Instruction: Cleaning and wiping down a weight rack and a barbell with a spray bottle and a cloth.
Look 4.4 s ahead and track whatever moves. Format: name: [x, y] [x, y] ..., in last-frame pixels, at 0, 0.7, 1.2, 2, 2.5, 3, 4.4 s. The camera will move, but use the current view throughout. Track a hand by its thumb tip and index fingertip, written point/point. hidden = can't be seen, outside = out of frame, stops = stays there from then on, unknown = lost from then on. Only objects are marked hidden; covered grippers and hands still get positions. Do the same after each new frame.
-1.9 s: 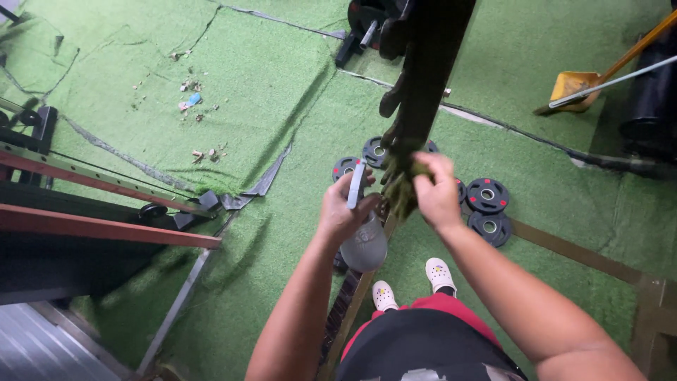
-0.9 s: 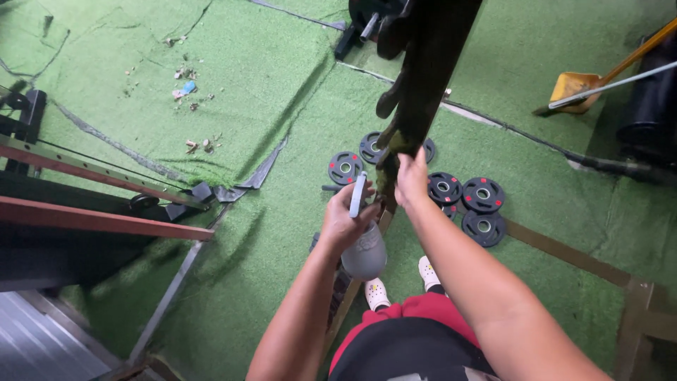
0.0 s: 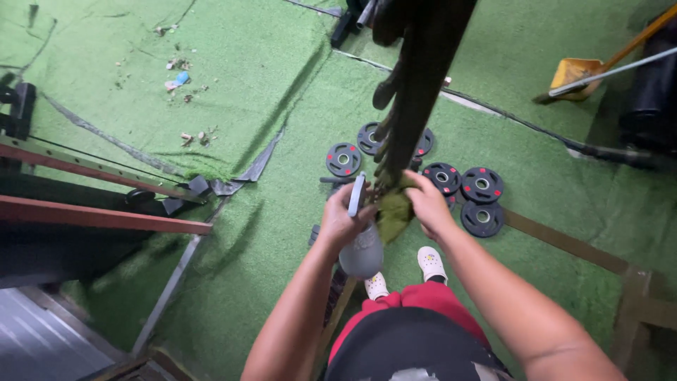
translucent spray bottle: [361, 239] [364, 263] [365, 261] [366, 272] [369, 282] [372, 279] [374, 295]
olive green cloth: [395, 210] [386, 197] [378, 189] [412, 192] [392, 203] [392, 214] [386, 212]
left hand: [375, 209]/[367, 185] [376, 236]/[366, 214] [378, 229]/[371, 210] [379, 241]/[374, 223] [379, 251]/[375, 233] [383, 250]/[378, 232] [384, 263]/[376, 246]
right hand: [403, 194]/[393, 177] [399, 184]/[399, 170] [386, 184]/[389, 168] [409, 200]/[422, 183] [390, 199]/[403, 186] [394, 218]/[400, 202] [377, 220]/[381, 212]

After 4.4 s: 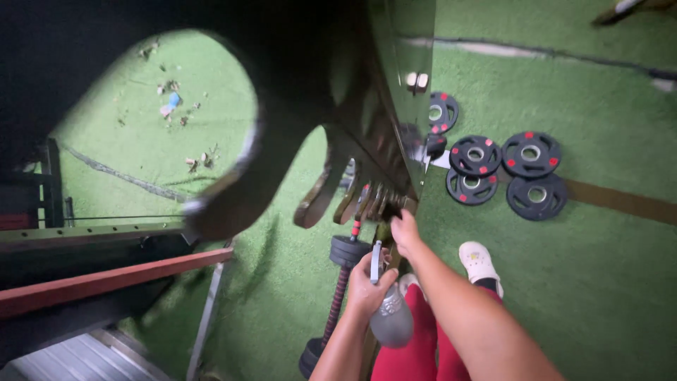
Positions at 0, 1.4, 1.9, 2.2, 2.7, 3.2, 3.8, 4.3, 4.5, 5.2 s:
translucent spray bottle: [388, 307] outside hidden hidden hidden hidden hidden hidden hidden [471, 354]
olive green cloth: [402, 208] hidden hidden hidden hidden hidden hidden hidden hidden [376, 13]

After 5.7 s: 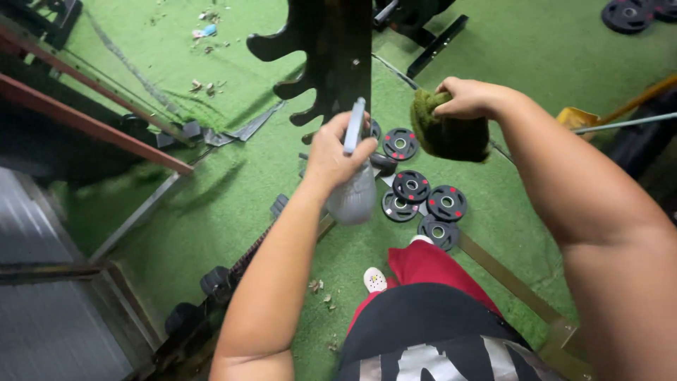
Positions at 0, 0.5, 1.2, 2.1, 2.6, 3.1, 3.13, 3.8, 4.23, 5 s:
translucent spray bottle: [352, 178] [411, 136] [491, 42] [394, 43] [347, 35] outside [339, 3] [348, 64] [327, 22] outside
olive green cloth: [449, 131] [460, 88] [483, 11] outside [247, 31] outside outside [254, 89] [227, 22] [168, 55]
left hand: [374, 144]/[366, 119] [441, 116]/[440, 83] [499, 15]/outside [370, 18]/[342, 17] [313, 19]/[289, 35] outside outside [318, 57]/[304, 77] [299, 13]/[287, 30] outside/[274, 1]
right hand: [437, 116]/[440, 92] [475, 79]/[461, 61] outside outside [253, 35]/[251, 20] unknown

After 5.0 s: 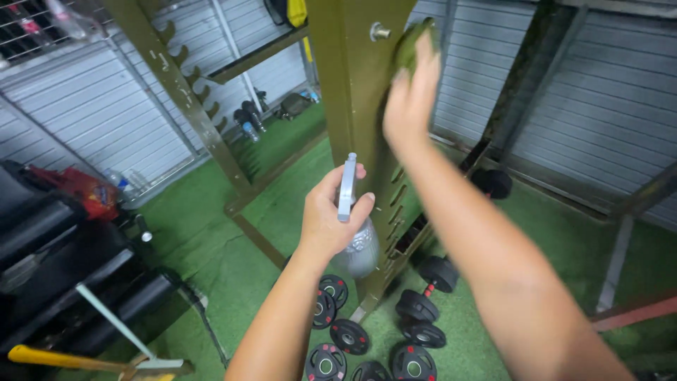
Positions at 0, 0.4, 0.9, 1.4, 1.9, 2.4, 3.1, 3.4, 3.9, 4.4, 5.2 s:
translucent spray bottle: [357, 233] [340, 249] [348, 263] [366, 261] [401, 266] [403, 286] [384, 336] [386, 347] [346, 359] [350, 341] [356, 328]
olive green cloth: [413, 53] [415, 86] [388, 138] [392, 133] [397, 150] [376, 209] [362, 254] [387, 219] [335, 266] [340, 268] [343, 271]
left hand: [370, 200]/[360, 172] [355, 215]/[345, 188] [366, 230]/[357, 204] [374, 222]/[357, 203] [399, 229]/[376, 213] [400, 247]/[375, 235] [390, 297]/[367, 278] [391, 310]/[370, 289] [350, 325]/[333, 305] [350, 314]/[339, 297] [358, 303]/[348, 287]
right hand: [401, 77]/[422, 42] [401, 109]/[423, 82] [383, 149]/[398, 124] [386, 157]/[397, 129] [398, 168]/[390, 152] [386, 221]/[372, 205] [369, 257]/[371, 235] [383, 232]/[396, 214] [342, 260]/[360, 252] [340, 265]/[346, 258] [347, 265]/[355, 258]

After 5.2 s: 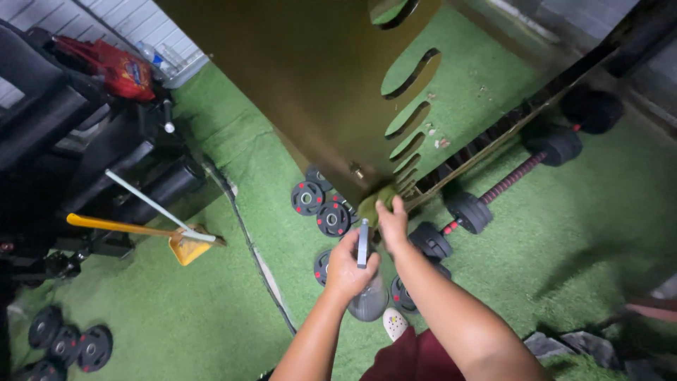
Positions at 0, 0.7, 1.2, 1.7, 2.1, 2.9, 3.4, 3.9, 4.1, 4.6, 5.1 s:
translucent spray bottle: [366, 284] [355, 308] [393, 295] [475, 275] [488, 264] [502, 198] [486, 163] [428, 144] [413, 130] outside [292, 5]
olive green cloth: [378, 203] [407, 171] [423, 108] [412, 90] [462, 59] hidden hidden hidden hidden outside outside
left hand: [375, 257]/[369, 234] [366, 274]/[356, 239] [402, 255]/[382, 214] [497, 216]/[463, 165] [516, 195]/[481, 143] [567, 84]/outside [571, 5]/outside outside outside unknown
right hand: [383, 198]/[396, 191] [401, 185]/[417, 167] [424, 141]/[424, 103] [438, 122]/[413, 105] [457, 98]/[448, 65] unknown

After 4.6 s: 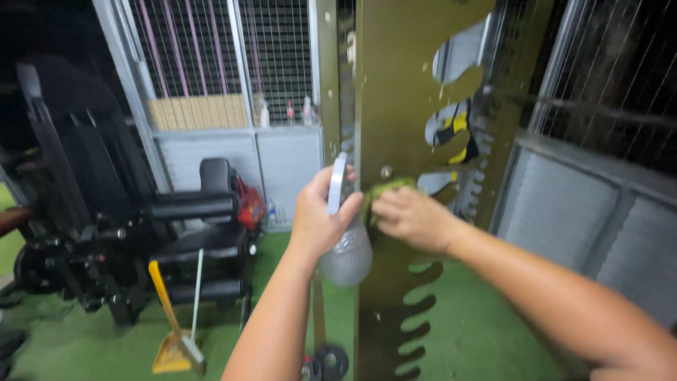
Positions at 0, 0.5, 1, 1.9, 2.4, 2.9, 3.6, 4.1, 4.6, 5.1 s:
translucent spray bottle: [344, 235] [344, 238] [345, 206] [353, 177] [358, 172] [359, 154] [351, 159] [355, 164] [360, 182] [354, 200]
olive green cloth: [385, 197] [373, 208] [382, 128] [431, 82] [396, 34] [386, 65] outside outside outside [407, 96]
left hand: [359, 198]/[348, 170] [357, 197]/[348, 174] [371, 164]/[360, 137] [383, 136]/[372, 116] [387, 126]/[377, 103] [387, 108]/[374, 87] [381, 114]/[367, 82] [385, 118]/[373, 89] [390, 134]/[379, 108] [379, 167]/[370, 132]
right hand: [390, 228]/[381, 220] [382, 237]/[371, 228] [399, 150]/[390, 139] [432, 113]/[422, 97] [402, 72]/[393, 36] [405, 92]/[387, 76] [391, 26]/[370, 7] [458, 1]/outside [463, 23]/outside [415, 130]/[407, 108]

